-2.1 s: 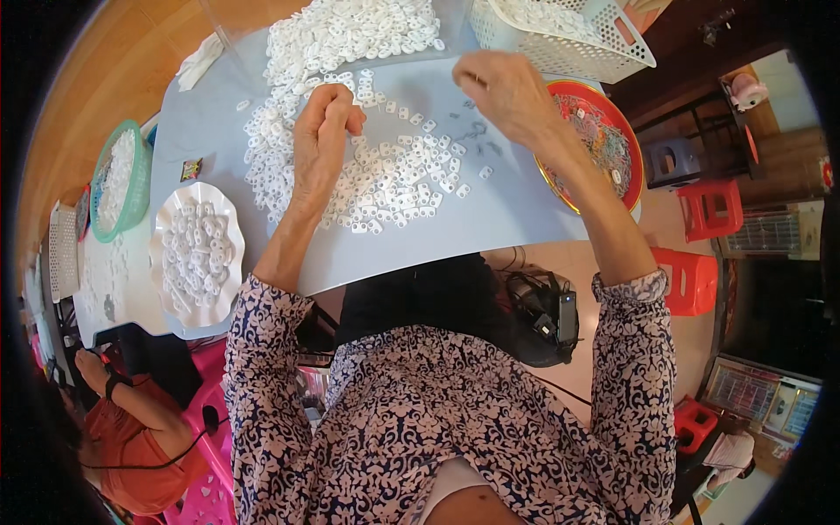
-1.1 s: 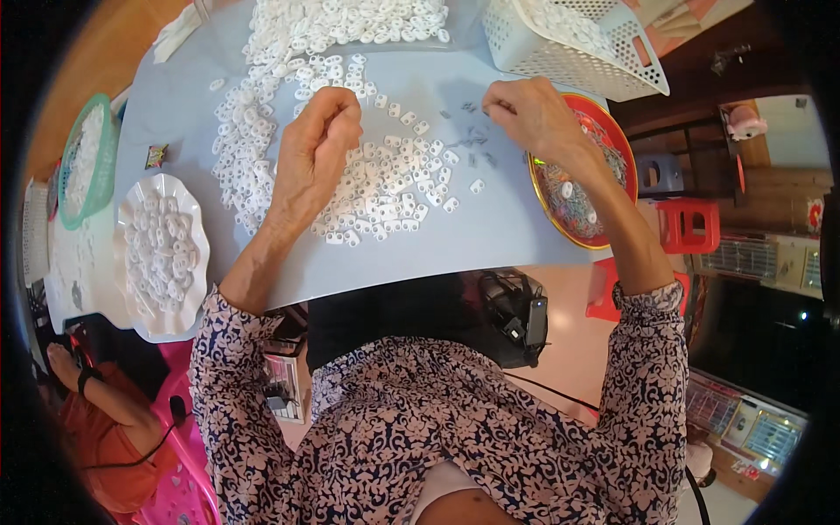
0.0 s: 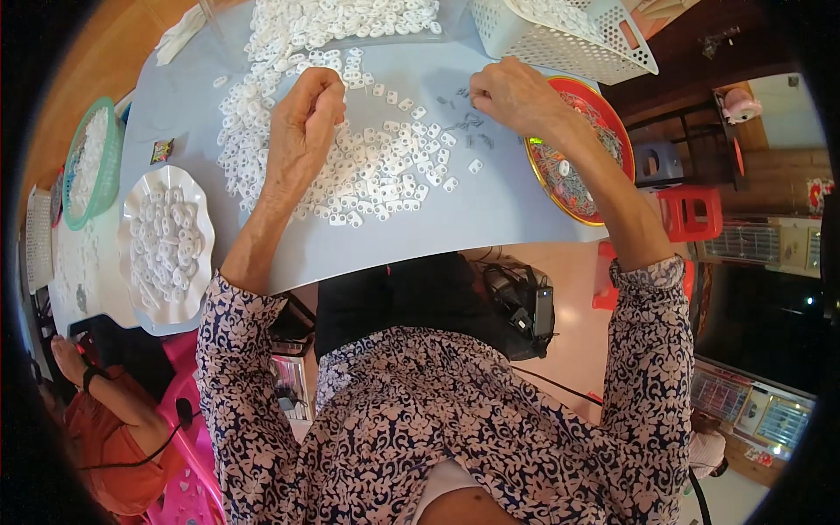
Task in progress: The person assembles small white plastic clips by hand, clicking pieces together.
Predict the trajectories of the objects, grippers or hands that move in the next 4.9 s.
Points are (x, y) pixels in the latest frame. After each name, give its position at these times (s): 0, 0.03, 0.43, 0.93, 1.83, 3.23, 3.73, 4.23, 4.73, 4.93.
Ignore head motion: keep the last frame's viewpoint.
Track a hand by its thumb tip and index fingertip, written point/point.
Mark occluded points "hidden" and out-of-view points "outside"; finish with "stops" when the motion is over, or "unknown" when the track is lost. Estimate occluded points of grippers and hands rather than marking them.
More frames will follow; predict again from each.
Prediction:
small metal spring pin: hidden hidden hidden (417, 105) (415, 137) (367, 107) (370, 104) (369, 108) stops
left hand: (334, 90)/(341, 93) (334, 90)/(341, 92) (341, 92)/(346, 94) (333, 86)/(334, 86) (330, 138)/(334, 129) (347, 110)/(360, 110) (356, 115)/(369, 125) (356, 116)/(361, 131) (358, 119)/(363, 134) (360, 122)/(362, 134)
right hand: (485, 100)/(486, 100) (481, 98)/(482, 98) (459, 98)/(462, 97) (438, 125)/(435, 115) (424, 141)/(428, 135) (376, 106)/(372, 98) (378, 104)/(377, 86) (378, 107)/(378, 87) (378, 113)/(378, 89) (379, 117)/(375, 96)

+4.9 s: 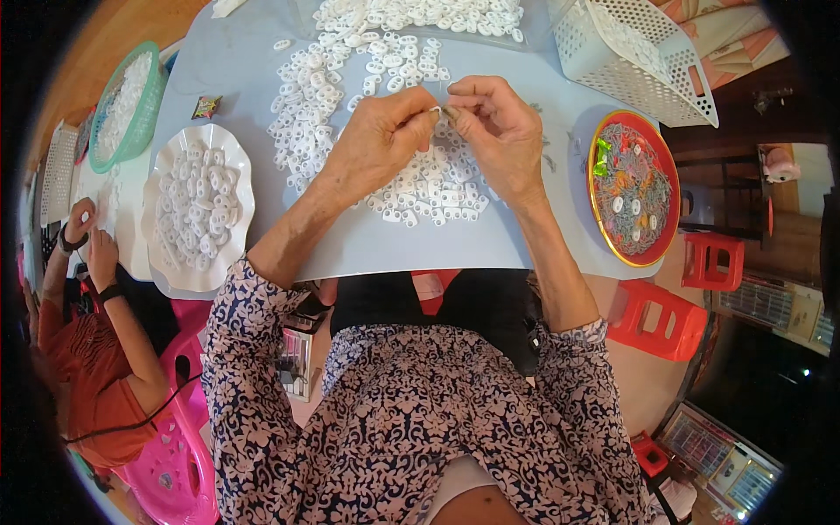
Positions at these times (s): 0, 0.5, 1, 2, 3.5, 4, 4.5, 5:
white plastic clip half: (436, 112) (439, 113) (441, 110) (440, 109) (441, 110) (445, 111) (479, 89) (472, 91)
left hand: (431, 116)/(430, 128) (435, 121)/(436, 133) (436, 113)/(444, 123) (426, 96)/(439, 130) (437, 116)/(439, 122) (438, 117)/(442, 122) (387, 68)/(395, 69) (390, 87)/(387, 85)
right hand: (451, 115)/(452, 92) (454, 113)/(450, 110) (456, 106)/(454, 107) (449, 120)/(438, 95) (456, 103)/(449, 105) (461, 99)/(451, 101) (481, 89)/(475, 90) (475, 92)/(469, 87)

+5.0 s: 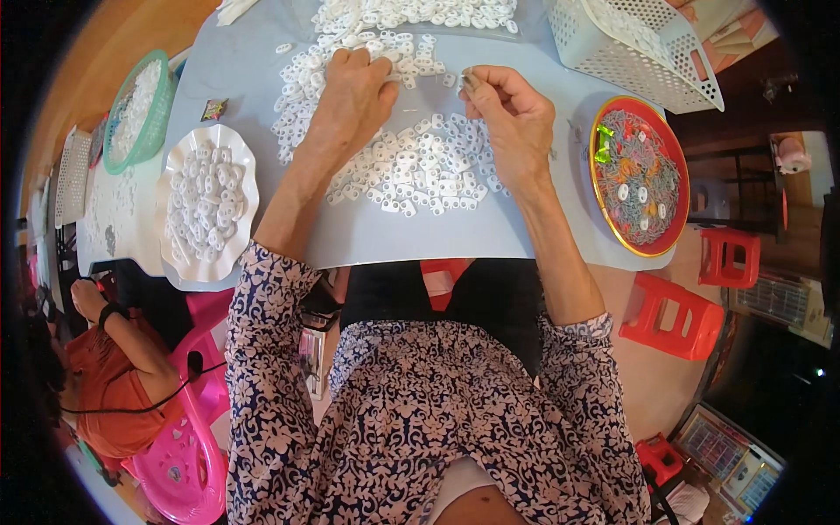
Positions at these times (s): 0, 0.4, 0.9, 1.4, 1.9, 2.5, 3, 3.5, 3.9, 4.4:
white plastic clip half: (467, 81) (454, 86) (452, 91) (443, 100) (445, 102) (444, 99) (442, 102) (439, 105) (437, 107) hidden
left hand: (388, 82)/(386, 80) (419, 96)/(428, 94) (430, 93)/(439, 109) (415, 77)/(427, 93) (421, 85)/(431, 98) (426, 83)/(433, 100) (429, 87)/(437, 105) stops
right hand: (470, 82)/(464, 78) (463, 85)/(452, 82) (462, 89)/(450, 84) (449, 103)/(451, 85) (445, 105)/(450, 81) (448, 105)/(452, 79) (449, 103)/(450, 78) (448, 106)/(444, 82) (432, 117)/(438, 83) (441, 113)/(442, 81)

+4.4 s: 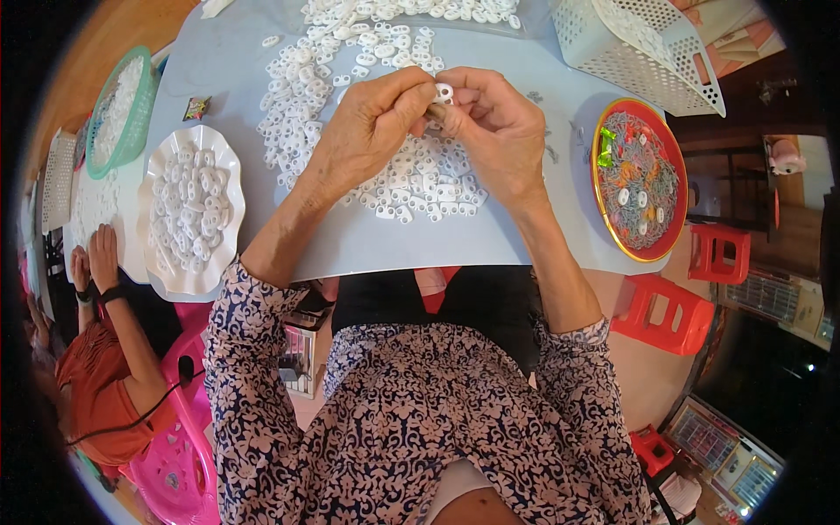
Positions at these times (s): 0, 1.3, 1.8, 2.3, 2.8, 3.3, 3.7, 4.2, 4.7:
white plastic clip half: (444, 92) (442, 112) (445, 116) (438, 116) (442, 110) (445, 113) (441, 93) (441, 94) (437, 88)
left hand: (426, 87)/(429, 106) (430, 102)/(415, 128) (434, 103)/(425, 131) (425, 101)/(422, 128) (428, 100)/(428, 130) (430, 100)/(428, 130) (423, 88)/(425, 117) (431, 95)/(434, 110) (423, 93)/(433, 95)
right hand: (436, 111)/(438, 76) (430, 126)/(442, 105) (426, 130)/(446, 111) (425, 131)/(441, 109) (429, 127)/(442, 105) (436, 124)/(446, 104) (445, 107)/(441, 86) (442, 106)/(444, 75) (446, 106)/(445, 106)

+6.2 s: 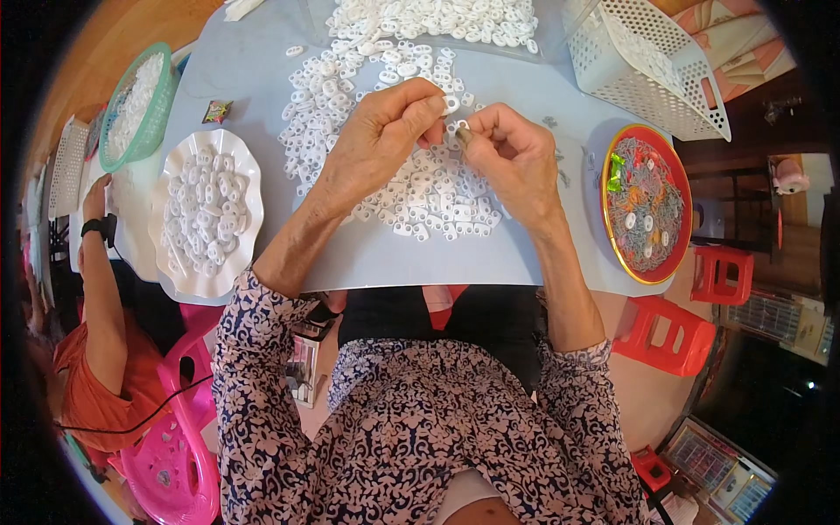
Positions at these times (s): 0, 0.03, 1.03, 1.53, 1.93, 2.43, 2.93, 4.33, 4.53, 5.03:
white plastic clip half: (450, 104) (450, 104) (459, 108) (459, 112) (459, 111) (455, 113) (455, 124) (459, 111) (458, 112) (456, 118)
left hand: (439, 103)/(444, 123) (439, 103)/(443, 123) (450, 114)/(456, 132) (448, 114)/(449, 135) (443, 113)/(448, 131) (443, 112)/(445, 137) (444, 120)/(451, 128) (444, 115)/(442, 131) (443, 114)/(440, 131) (438, 114)/(439, 141)
right hand: (465, 139)/(467, 143) (464, 139)/(467, 143) (471, 134)/(470, 137) (469, 135)/(469, 140) (469, 136)/(469, 139) (464, 135)/(463, 133) (449, 147)/(457, 114) (470, 129)/(473, 99) (469, 130)/(470, 100) (457, 143)/(456, 107)

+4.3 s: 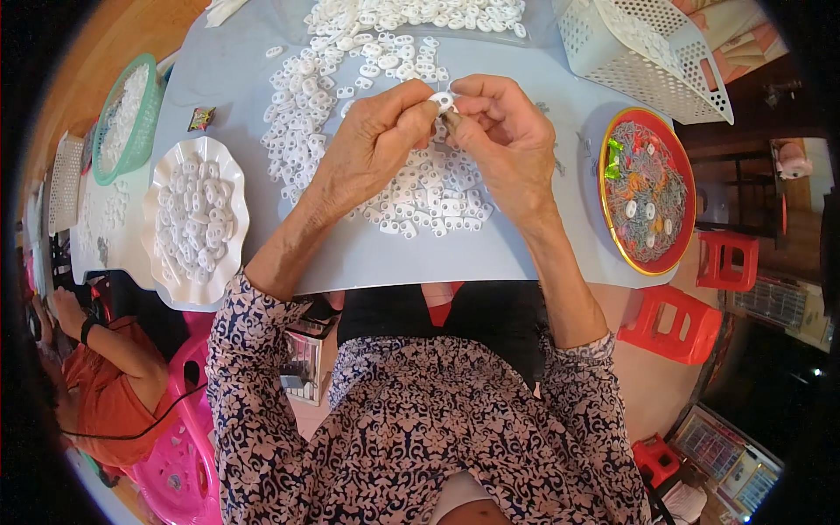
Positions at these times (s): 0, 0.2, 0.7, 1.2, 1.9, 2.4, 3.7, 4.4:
white plastic clip half: (442, 101) (442, 102) (440, 109) (442, 119) (454, 122) (449, 111) (440, 121) (443, 112)
left hand: (427, 107)/(427, 124) (425, 105)/(425, 123) (422, 105)/(424, 134) (422, 116)/(414, 142) (432, 120)/(433, 143) (431, 116)/(433, 141) (430, 116)/(435, 128) (431, 126)/(432, 128)
right hand: (455, 120)/(457, 88) (453, 120)/(453, 89) (441, 135)/(439, 98) (433, 141)/(442, 111) (447, 135)/(456, 114) (452, 125)/(449, 98) (455, 125)/(449, 96) (455, 122)/(450, 110)

